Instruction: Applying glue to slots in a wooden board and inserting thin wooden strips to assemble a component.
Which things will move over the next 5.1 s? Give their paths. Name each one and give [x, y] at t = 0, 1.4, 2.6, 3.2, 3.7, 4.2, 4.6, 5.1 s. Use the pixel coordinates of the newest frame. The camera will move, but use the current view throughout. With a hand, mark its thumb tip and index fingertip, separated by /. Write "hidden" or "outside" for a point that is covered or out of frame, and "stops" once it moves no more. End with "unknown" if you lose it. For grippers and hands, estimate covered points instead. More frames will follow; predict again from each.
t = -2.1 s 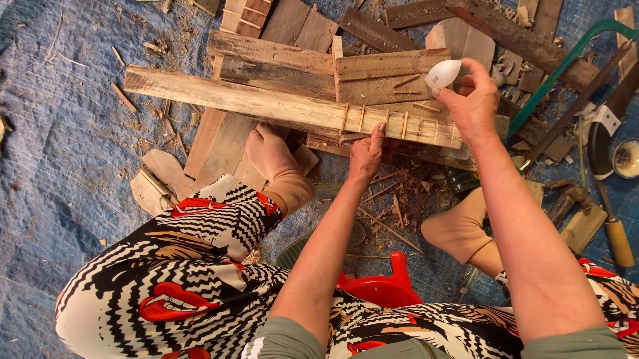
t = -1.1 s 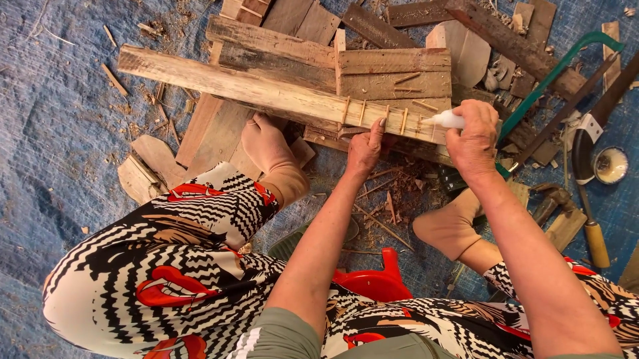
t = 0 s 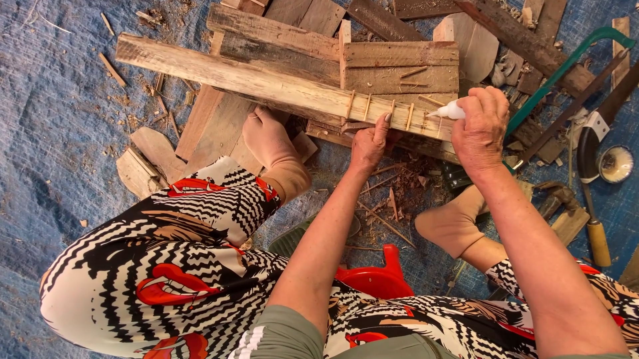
white glue bottle: [450, 111] [466, 129] [457, 134] [452, 128] [452, 130] [451, 128] [451, 127] [455, 122]
left hand: [387, 117]/[385, 150] [381, 114]/[384, 137] [382, 116]/[383, 147] stops
right hand: [467, 121]/[459, 105] [464, 140]/[472, 119] [460, 145]/[459, 125] [458, 139]/[455, 120] [462, 140]/[455, 122] [464, 138]/[455, 121] [465, 138]/[455, 122] [466, 131]/[458, 115]

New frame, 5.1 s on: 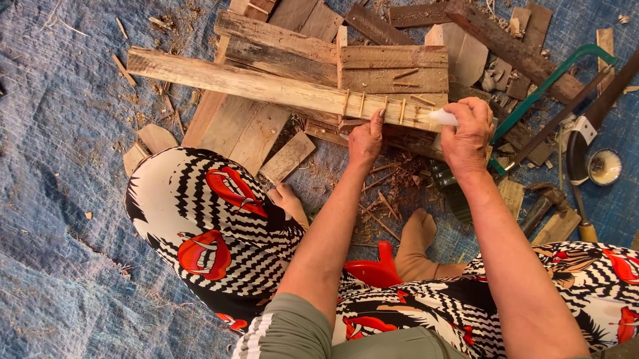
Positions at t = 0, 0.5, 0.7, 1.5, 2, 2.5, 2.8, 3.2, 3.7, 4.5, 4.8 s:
white glue bottle: [442, 118] [441, 116] [440, 112] [453, 68] [442, 74] stops
thin wooden strip: [423, 100] [423, 100] [423, 100] [423, 100] [423, 100] [419, 107] [417, 111] [414, 117] stops
right hand: [453, 127]/[445, 110] [452, 125]/[443, 108] [453, 122]/[445, 104] [450, 81]/[463, 64] [449, 86]/[458, 77] [416, 96]/[411, 99] [418, 96]/[415, 97] [421, 111]/[418, 109] [418, 113]/[411, 112] [405, 132]/[413, 103] [402, 135]/[412, 106]

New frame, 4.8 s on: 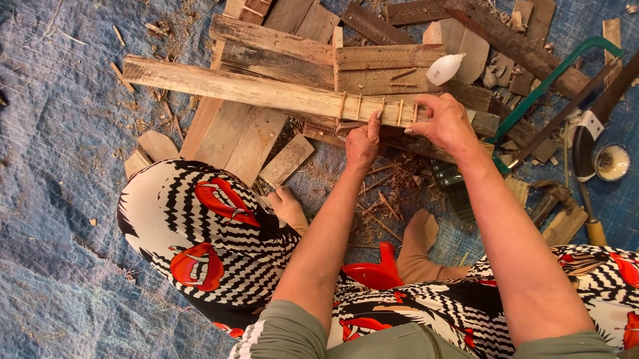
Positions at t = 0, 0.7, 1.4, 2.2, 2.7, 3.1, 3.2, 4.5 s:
left hand: [377, 115]/[377, 144] [378, 117]/[377, 145] [376, 107]/[378, 147] [393, 121]/[383, 147] stops

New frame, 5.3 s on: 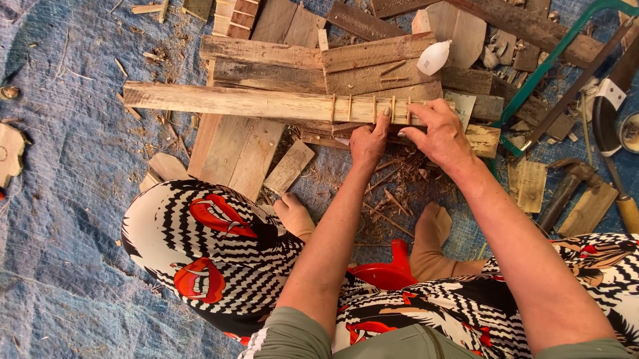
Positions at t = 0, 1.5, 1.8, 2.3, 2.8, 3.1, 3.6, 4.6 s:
white glue bottle: [433, 58] [433, 58] [433, 58] [433, 52] [466, 93] [462, 110] [460, 105] [457, 103]
right hand: [405, 130]/[407, 106] [408, 123]/[418, 98] [442, 80]/[477, 49] [421, 65]/[440, 44] [471, 104]/[478, 83] [472, 118]/[473, 99] [472, 114]/[469, 96] [477, 110]/[465, 97]

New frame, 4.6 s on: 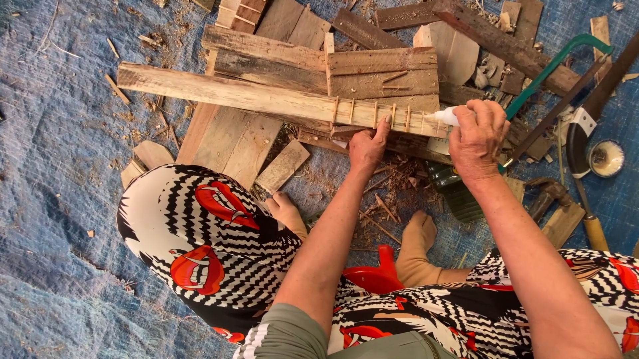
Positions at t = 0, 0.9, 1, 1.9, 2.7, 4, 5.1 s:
right hand: [463, 126]/[455, 112] [463, 131]/[453, 117] [463, 132]/[453, 118] [463, 133]/[453, 121] [463, 128]/[451, 120] [462, 134]/[450, 127] [462, 129]/[449, 121]

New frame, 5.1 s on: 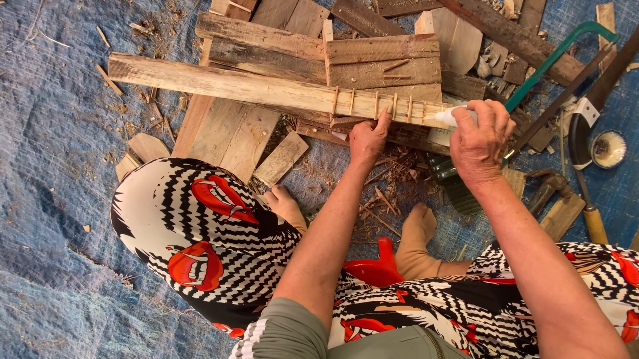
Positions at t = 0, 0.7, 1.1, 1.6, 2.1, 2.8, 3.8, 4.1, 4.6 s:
white glue bottle: [449, 117] [450, 100] [451, 102] [450, 118] [449, 123] [452, 112] [437, 52] stops
right hand: [466, 122]/[454, 114] [468, 107]/[456, 96] [470, 110]/[457, 100] [467, 123]/[454, 115] [466, 128]/[452, 121] [468, 122]/[459, 107] [440, 59]/[436, 62] [391, 77]/[390, 78] [399, 65]/[400, 65]

